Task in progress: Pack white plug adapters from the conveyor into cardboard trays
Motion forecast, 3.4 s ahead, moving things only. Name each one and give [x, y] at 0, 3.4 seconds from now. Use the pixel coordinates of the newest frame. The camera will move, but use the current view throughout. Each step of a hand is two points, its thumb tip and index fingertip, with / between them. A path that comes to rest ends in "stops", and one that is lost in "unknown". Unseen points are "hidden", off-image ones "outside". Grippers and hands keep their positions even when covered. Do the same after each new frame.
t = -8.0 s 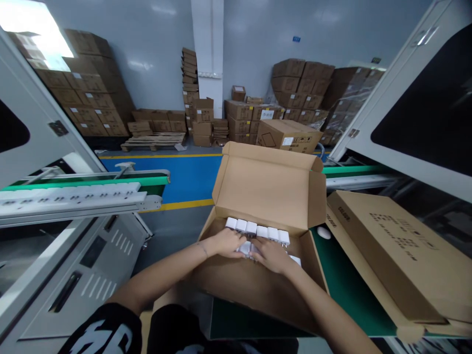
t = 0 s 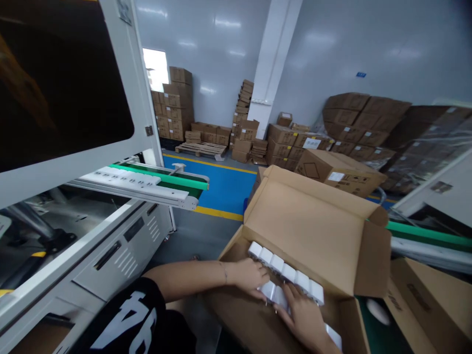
row of white plug adapters: [275, 293] [247, 252]
left hand: [267, 302]/[263, 278] [227, 263]/[228, 240]
right hand: [278, 296]/[281, 286] [252, 258]/[259, 248]

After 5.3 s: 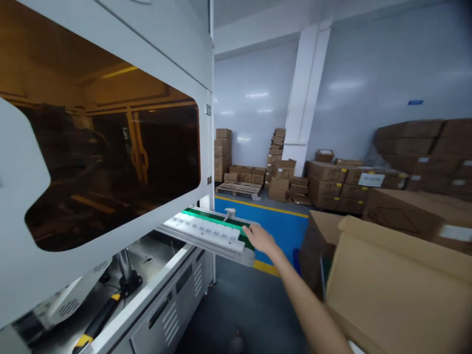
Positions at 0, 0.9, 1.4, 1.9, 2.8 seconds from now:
pair of white plug adapters: hidden outside [244, 238] [241, 235] [241, 235]
left hand: [195, 324]/[190, 294] outside unknown
right hand: [246, 228]/[250, 236] outside [239, 239]/[242, 231] [334, 274]/[320, 268] outside

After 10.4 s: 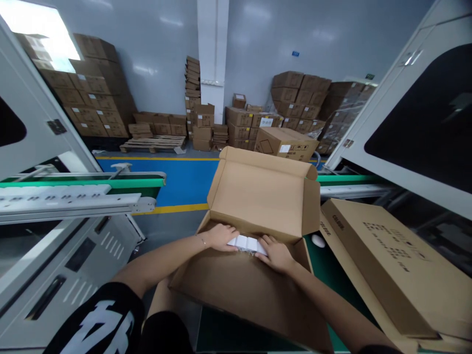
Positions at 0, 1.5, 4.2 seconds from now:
small bunch of white plug adapters: [237, 241] [237, 246] [136, 217]
left hand: [238, 251]/[237, 237] [237, 256]/[234, 241] [133, 230]/[136, 212]

